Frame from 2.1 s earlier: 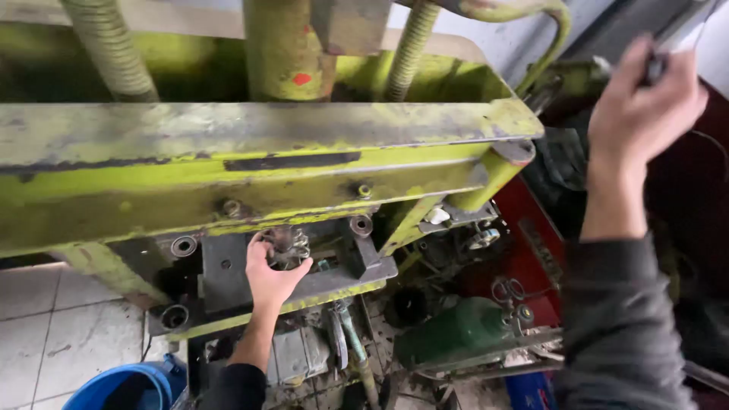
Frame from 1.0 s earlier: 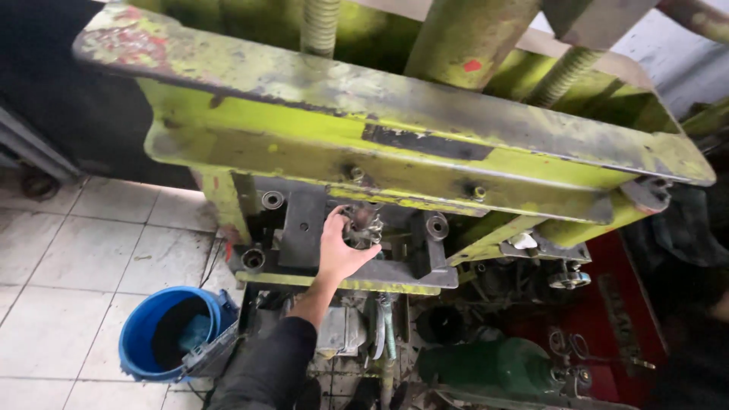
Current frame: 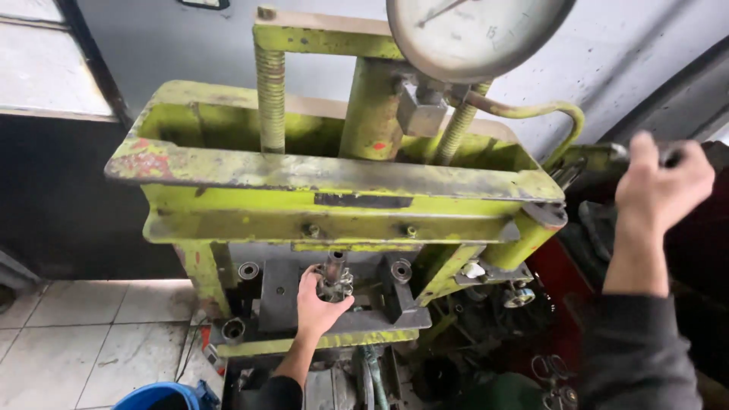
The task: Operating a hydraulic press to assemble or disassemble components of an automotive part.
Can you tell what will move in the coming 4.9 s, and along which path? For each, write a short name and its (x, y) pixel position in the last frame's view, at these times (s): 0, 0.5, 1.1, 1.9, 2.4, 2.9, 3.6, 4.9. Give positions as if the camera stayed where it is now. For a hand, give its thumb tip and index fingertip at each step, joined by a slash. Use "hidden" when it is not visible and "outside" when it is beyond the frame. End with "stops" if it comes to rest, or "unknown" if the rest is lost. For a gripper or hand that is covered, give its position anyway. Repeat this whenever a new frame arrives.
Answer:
press pump lever: (638, 157) (641, 149) (608, 172) (613, 155) hidden hidden (604, 198) hidden
right hand: (646, 154)/(650, 156) (650, 150)/(659, 151) (617, 176)/(625, 187) (650, 188)/(625, 179) unknown

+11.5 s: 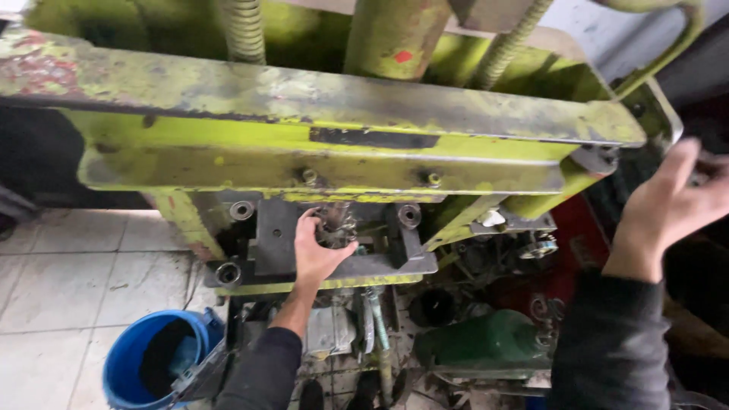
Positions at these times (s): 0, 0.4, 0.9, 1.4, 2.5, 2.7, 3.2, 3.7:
press pump lever: (672, 142) (654, 152) (641, 144) hidden hidden hidden (664, 169) (681, 80)
right hand: (696, 152)/(682, 160) (671, 166)/(671, 179) (641, 191)/(635, 193) (317, 249)/(344, 217) (331, 230)/(357, 203) (494, 226)/(528, 216) (587, 217)/(641, 214) (719, 171)/(703, 178)

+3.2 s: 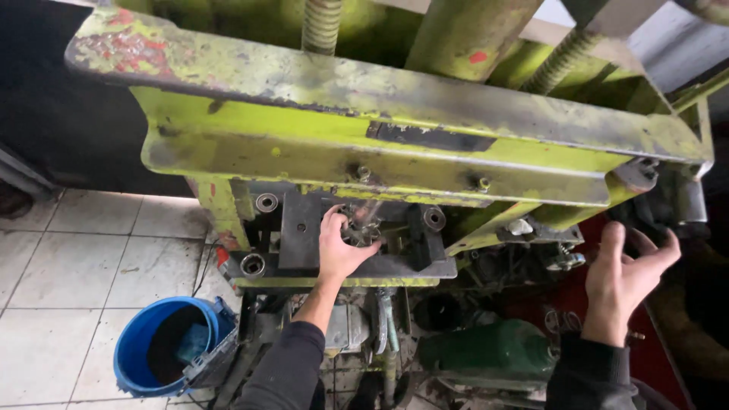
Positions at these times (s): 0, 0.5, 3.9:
press pump lever: (697, 188) (707, 103) hidden
right hand: (616, 232)/(671, 232) outside/(726, 199) (670, 232)/(677, 212)

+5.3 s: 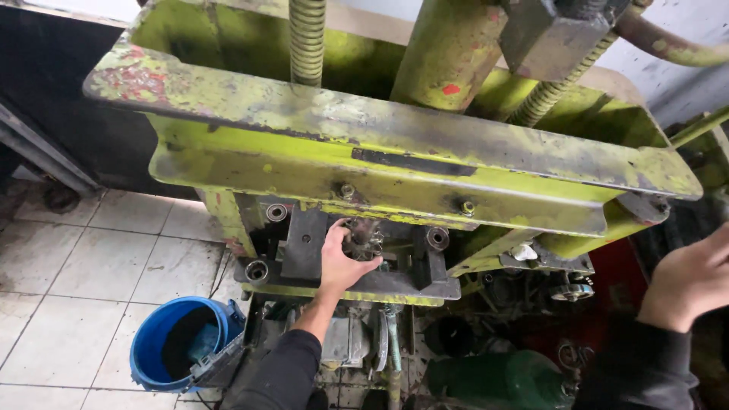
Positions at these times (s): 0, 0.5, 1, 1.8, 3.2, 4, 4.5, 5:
press pump lever: (715, 142) (724, 124) outside outside hidden hidden hidden hidden
long steel sleeve: (363, 230) (363, 230) (363, 230) (363, 230) (363, 230) (444, 281) (445, 301) hidden
left hand: (378, 256)/(352, 236) (380, 252)/(353, 231) (380, 255)/(353, 235) (380, 257)/(353, 233) (381, 258)/(359, 220) (381, 257)/(360, 226) (380, 256)/(362, 225) (383, 254)/(351, 220)
right hand: (716, 252)/(722, 238) (728, 241)/outside unknown

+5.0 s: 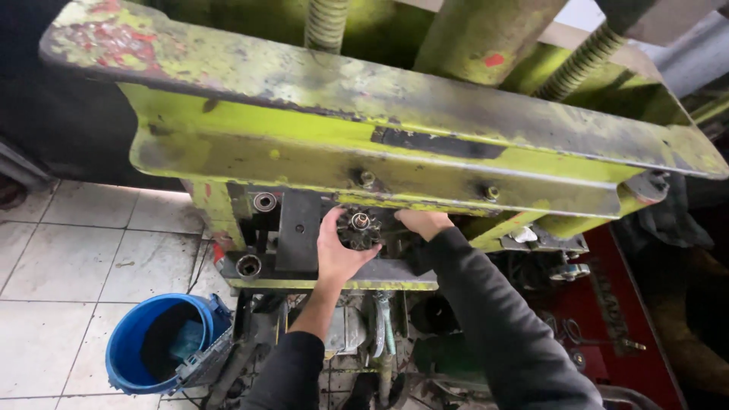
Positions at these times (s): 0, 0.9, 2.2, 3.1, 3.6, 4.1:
short steel socket: (248, 266) (248, 266) (366, 214) stops
right hand: (395, 216)/(397, 193) (244, 289)/(258, 252) (357, 228)/(369, 199) (360, 238)/(373, 192) (380, 242)/(392, 217) (430, 283)/(438, 272)

